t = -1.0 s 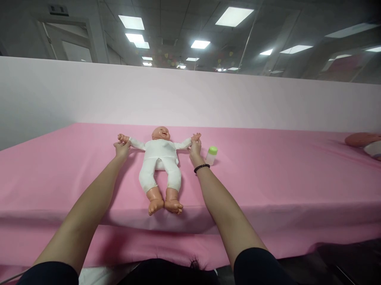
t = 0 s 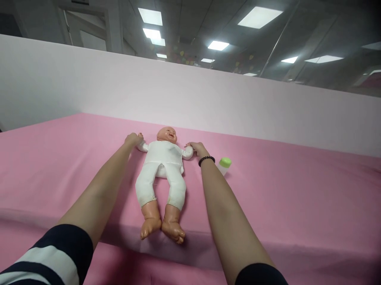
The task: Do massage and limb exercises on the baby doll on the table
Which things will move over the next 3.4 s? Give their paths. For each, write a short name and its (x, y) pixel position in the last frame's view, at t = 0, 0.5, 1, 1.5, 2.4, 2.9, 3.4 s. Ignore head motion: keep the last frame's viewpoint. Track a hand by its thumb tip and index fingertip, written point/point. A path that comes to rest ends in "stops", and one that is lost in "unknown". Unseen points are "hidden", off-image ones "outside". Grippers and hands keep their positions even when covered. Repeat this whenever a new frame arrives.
left hand: (143, 136)/(140, 139) (136, 159)/(141, 161) (139, 142)/(139, 139) (144, 138)/(140, 138) (135, 166)/(139, 167) (139, 132)/(137, 133) (142, 134)/(140, 134)
right hand: (189, 141)/(187, 143) (197, 167)/(192, 164) (194, 151)/(194, 146) (189, 144)/(189, 146) (193, 173)/(192, 179) (193, 138)/(193, 140) (190, 139)/(190, 141)

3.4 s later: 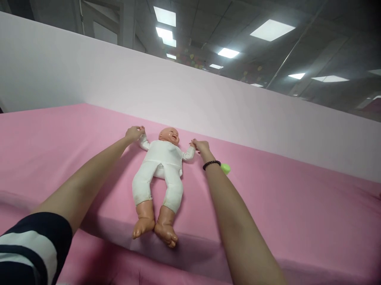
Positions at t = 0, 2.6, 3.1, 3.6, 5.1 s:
left hand: (144, 131)/(142, 131) (133, 166)/(127, 167) (143, 228)/(143, 204) (112, 202)/(112, 190) (143, 160)/(138, 153)

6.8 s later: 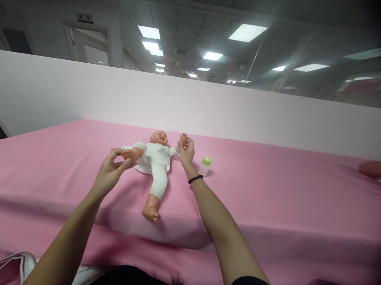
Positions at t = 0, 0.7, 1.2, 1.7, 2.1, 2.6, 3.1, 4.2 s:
left hand: (133, 159)/(130, 155) (118, 164)/(114, 160) (133, 157)/(131, 153) (107, 199)/(103, 194) (135, 158)/(131, 154) (121, 171)/(116, 165) (107, 185)/(102, 180) (110, 195)/(104, 191)
right hand: (180, 143)/(184, 138) (179, 143)/(184, 138) (167, 148)/(169, 141) unknown

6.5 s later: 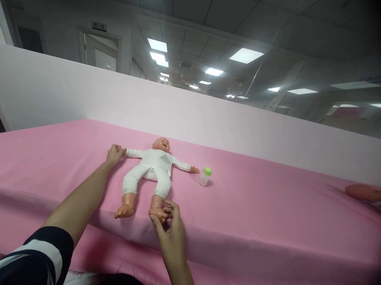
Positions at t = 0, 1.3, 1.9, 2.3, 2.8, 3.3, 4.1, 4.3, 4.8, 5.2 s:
right hand: (155, 214)/(164, 202) (171, 196)/(168, 184) (161, 185)/(159, 174) (169, 207)/(166, 196) (157, 177)/(157, 167) (174, 210)/(167, 199) (172, 215)/(167, 205) (173, 208)/(169, 196) (161, 184)/(160, 174) (173, 221)/(169, 209)

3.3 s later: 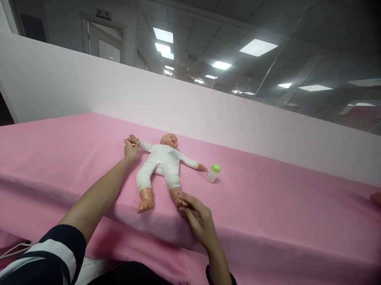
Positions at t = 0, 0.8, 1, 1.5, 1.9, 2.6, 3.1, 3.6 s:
right hand: (185, 205)/(179, 195) (184, 210)/(179, 200) (184, 203)/(181, 192) (173, 180)/(172, 169) (185, 216)/(180, 204) (179, 188)/(174, 176) (185, 198)/(178, 185) (175, 189)/(171, 177)

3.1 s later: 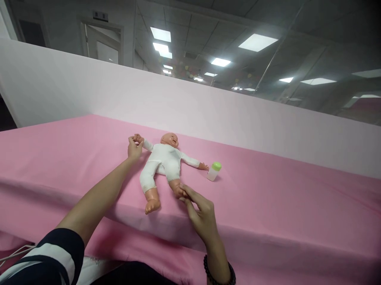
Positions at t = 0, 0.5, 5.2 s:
baby doll in white outfit: (163, 162) (163, 161) (156, 169)
right hand: (184, 197)/(177, 185) (174, 188)/(170, 176) (159, 141)/(178, 137)

